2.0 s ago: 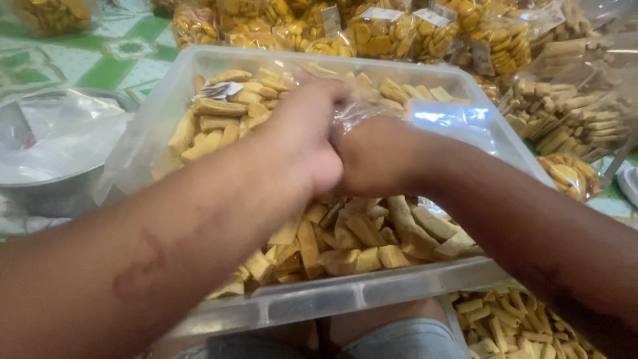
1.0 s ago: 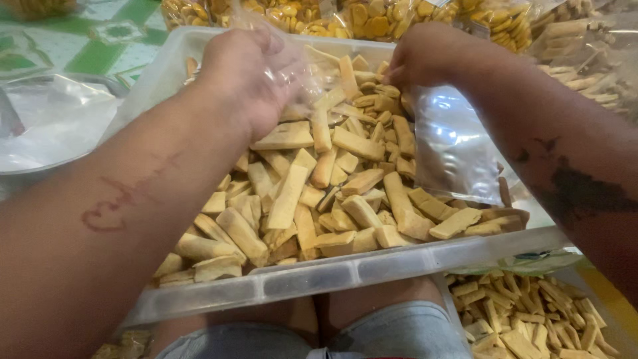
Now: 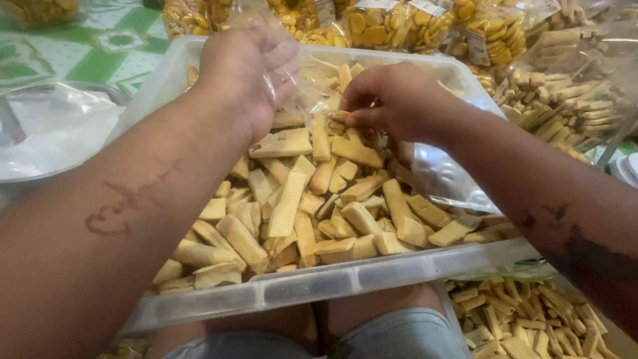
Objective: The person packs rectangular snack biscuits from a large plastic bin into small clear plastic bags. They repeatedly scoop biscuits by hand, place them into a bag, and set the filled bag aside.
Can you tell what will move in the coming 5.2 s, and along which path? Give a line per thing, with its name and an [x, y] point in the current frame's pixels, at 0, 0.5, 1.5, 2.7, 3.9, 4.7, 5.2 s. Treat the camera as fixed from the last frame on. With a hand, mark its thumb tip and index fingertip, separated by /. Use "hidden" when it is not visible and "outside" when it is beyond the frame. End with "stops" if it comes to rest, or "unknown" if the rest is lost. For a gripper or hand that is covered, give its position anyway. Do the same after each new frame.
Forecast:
small clear plastic bag: [294, 70] [297, 70] [284, 60] [287, 68] [285, 59] [290, 64] [292, 69]
stack of rectangular biscuits: [344, 116] [349, 124] [360, 144] [367, 120] [332, 126] [297, 228] [297, 222]
left hand: [258, 28]/[280, 36] [253, 22]/[277, 33] [247, 17]/[270, 31] [253, 13]/[267, 23] [254, 6]/[271, 26] [259, 12]/[275, 28] [264, 21]/[277, 32]
right hand: [354, 122]/[351, 109] [338, 101]/[345, 101] [362, 144]/[358, 129] [364, 126]/[347, 119] [343, 140]/[313, 110] [327, 230]/[274, 222] [318, 208]/[281, 190]

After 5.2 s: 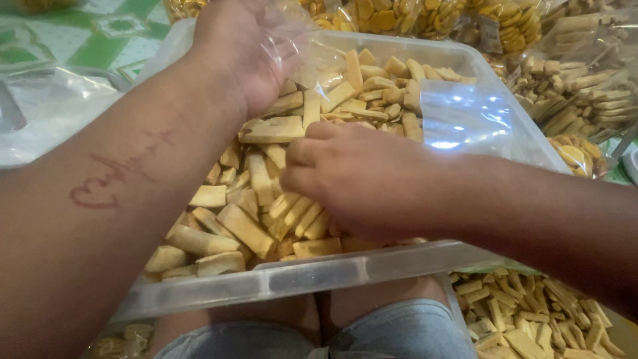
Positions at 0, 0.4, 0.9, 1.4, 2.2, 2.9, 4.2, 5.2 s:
small clear plastic bag: [297, 52] [295, 48] [285, 35] [297, 33] [336, 51] [348, 54] [340, 44] [406, 68]
stack of rectangular biscuits: [301, 212] [303, 222] [356, 124] [379, 49] [356, 77] [355, 81] [330, 63] [369, 86]
left hand: [267, 0]/[281, 13] outside/[276, 2] outside/[264, 14] outside [333, 23]/[348, 29] [344, 32]/[350, 39] [308, 12]/[325, 20] [365, 39]/[378, 62]
right hand: [323, 198]/[285, 179] [332, 212]/[276, 191] [351, 133]/[356, 87] [374, 72]/[377, 16] [345, 95]/[349, 36] [342, 94]/[354, 53] [350, 102]/[342, 25] [429, 53]/[426, 43]

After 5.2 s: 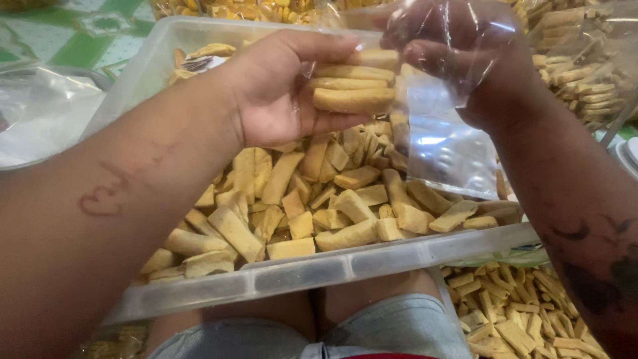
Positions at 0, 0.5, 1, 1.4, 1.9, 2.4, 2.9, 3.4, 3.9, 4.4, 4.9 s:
small clear plastic bag: [389, 65] [338, 51] [334, 43] [347, 39] [363, 72] [326, 57] [329, 79] [331, 106] [330, 95] [358, 91] [332, 79]
stack of rectangular biscuits: [353, 84] [306, 61] [308, 62] [315, 58] [335, 95] [304, 67] [308, 92] [298, 128] [299, 118] [329, 117] [302, 102]
pale rectangular biscuit: hidden [404, 70] [386, 107] [419, 2] [353, 54] [316, 25] [313, 58] [306, 90] [298, 79] [335, 75] [296, 64]
browned rectangular biscuit: hidden hidden hidden hidden hidden hidden hidden [427, 72] [438, 25] [367, 51] [299, 47]
left hand: [347, 36]/[362, 59] [312, 9]/[320, 21] [303, 2]/[309, 22] [306, 6]/[315, 25] [341, 42]/[355, 54] [312, 8]/[318, 21] [305, 41]/[311, 61] [287, 71]/[294, 90] [281, 64]/[298, 78] [321, 47]/[334, 67] [284, 32]/[304, 57]
right hand: [410, 50]/[407, 40] [423, 50]/[423, 44] [389, 130]/[374, 117] [450, 9]/[441, 11] [380, 55]/[360, 43] [378, 131]/[338, 131] [356, 181]/[332, 178] [422, 34]/[418, 46] [456, 23]/[434, 16] [409, 55]/[404, 41] [418, 62]/[415, 59]

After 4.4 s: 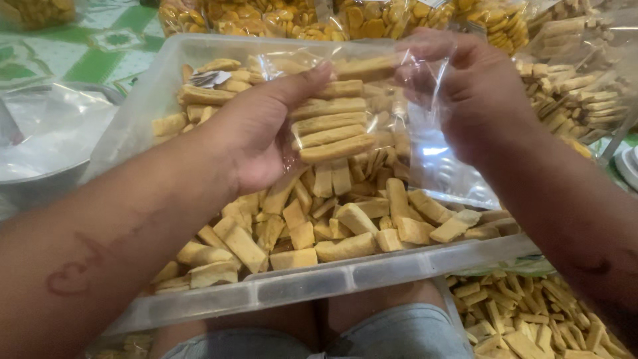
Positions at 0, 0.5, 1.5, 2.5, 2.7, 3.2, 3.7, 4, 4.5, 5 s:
small clear plastic bag: [359, 105] [334, 94] [334, 84] [354, 110] [355, 112] [346, 122] [326, 117] [332, 122] [301, 94] [290, 81]
stack of rectangular biscuits: [331, 130] [304, 116] [305, 110] [325, 136] [328, 139] [323, 148] [299, 143] [310, 148] [280, 119] [274, 102]
pale rectangular biscuit: [337, 90] [299, 79] [297, 72] [332, 96] [333, 104] [332, 116] [311, 111] hidden hidden hidden
browned rectangular biscuit: [367, 67] [302, 64] [299, 56] [332, 81] [333, 88] hidden hidden hidden hidden hidden
pale rectangular biscuit: hidden hidden [431, 46] [329, 67] [315, 76] [312, 89] [296, 72] [303, 83] [267, 48] [249, 37]
left hand: [322, 65]/[336, 82] [287, 50]/[306, 73] [282, 34]/[303, 59] [318, 66]/[334, 80] [321, 77]/[331, 94] [329, 93]/[337, 105] [318, 83]/[327, 91] [329, 99]/[334, 100] [286, 60]/[299, 67] [273, 42]/[287, 54]
right hand: [408, 70]/[402, 57] [417, 76]/[414, 73] [431, 59]/[421, 52] [378, 86]/[357, 78] [366, 100]/[361, 87] [370, 106]/[366, 103] [367, 128]/[353, 127] [359, 126]/[342, 124] [371, 143]/[369, 134] [375, 141]/[366, 132]

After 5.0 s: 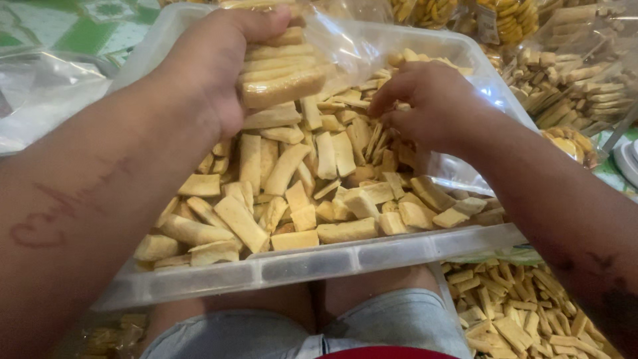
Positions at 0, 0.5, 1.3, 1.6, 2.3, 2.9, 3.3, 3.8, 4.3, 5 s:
small clear plastic bag: [299, 55] [303, 57] [310, 68] [315, 70] [320, 71] [335, 70] [350, 87] [353, 91] [353, 97] [353, 120]
stack of rectangular biscuits: [281, 77] [285, 78] [288, 88] [291, 92] [292, 92] [308, 93] [324, 116] [333, 120] [335, 133] [335, 153]
pale rectangular biscuit: [257, 4] [261, 8] [271, 19] [276, 22] [277, 21] [294, 23] [321, 36] [337, 37] [333, 41] [343, 68]
thin rectangular biscuit: hidden hidden [375, 150] [380, 144] [399, 88] [384, 42] [379, 69] [370, 71] [368, 81] hidden
left hand: [283, 10]/[296, 26] [285, 15]/[298, 27] [299, 19]/[303, 42] [304, 22]/[312, 44] [303, 21]/[309, 45] [315, 23]/[325, 47] [344, 58]/[319, 43] [352, 64]/[315, 40] [370, 85]/[347, 47] [377, 99]/[377, 82]
right hand: [382, 123]/[373, 114] [351, 131]/[328, 110] [389, 144]/[372, 139] [387, 143]/[383, 144] [400, 96]/[393, 91] [413, 57]/[424, 50] [395, 75]/[400, 71] [387, 76]/[396, 75] [388, 88]/[374, 69] [369, 107]/[362, 55]

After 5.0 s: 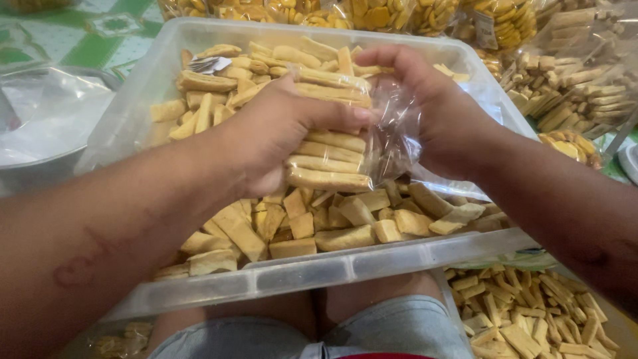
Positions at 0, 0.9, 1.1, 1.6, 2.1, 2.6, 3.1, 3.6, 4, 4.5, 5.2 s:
small clear plastic bag: [347, 130] [378, 97] [373, 98] [354, 108] [345, 80] [355, 101] [356, 100] [355, 100] [356, 100] [356, 100] [383, 59]
stack of rectangular biscuits: [329, 163] [372, 129] [370, 134] [361, 143] [368, 109] [377, 121] [380, 120] [378, 121] [378, 121] [379, 121] [395, 82]
pale rectangular biscuit: [334, 80] [340, 66] [332, 77] [309, 98] [301, 95] [310, 111] [319, 126] [317, 126] [317, 126] [318, 127] [341, 51]
small white paper label: hidden hidden hidden hidden hidden hidden hidden hidden [225, 63] [218, 66] [317, 68]
left hand: [367, 109]/[368, 92] [342, 102]/[338, 102] [349, 118]/[349, 114] [354, 110]/[352, 116] [348, 114]/[351, 95] [339, 108]/[284, 130] [226, 63]/[201, 48] [222, 65]/[201, 46] [200, 62]/[199, 48] [233, 62]/[193, 38] [321, 72]/[324, 74]
right hand: [362, 116]/[355, 66] [377, 118]/[365, 125] [372, 134]/[361, 122] [365, 148]/[358, 128] [370, 130]/[364, 121] [375, 124]/[380, 123] [370, 120]/[368, 109] [368, 121]/[367, 108] [368, 122]/[368, 111] [370, 122]/[370, 108] [404, 70]/[410, 69]

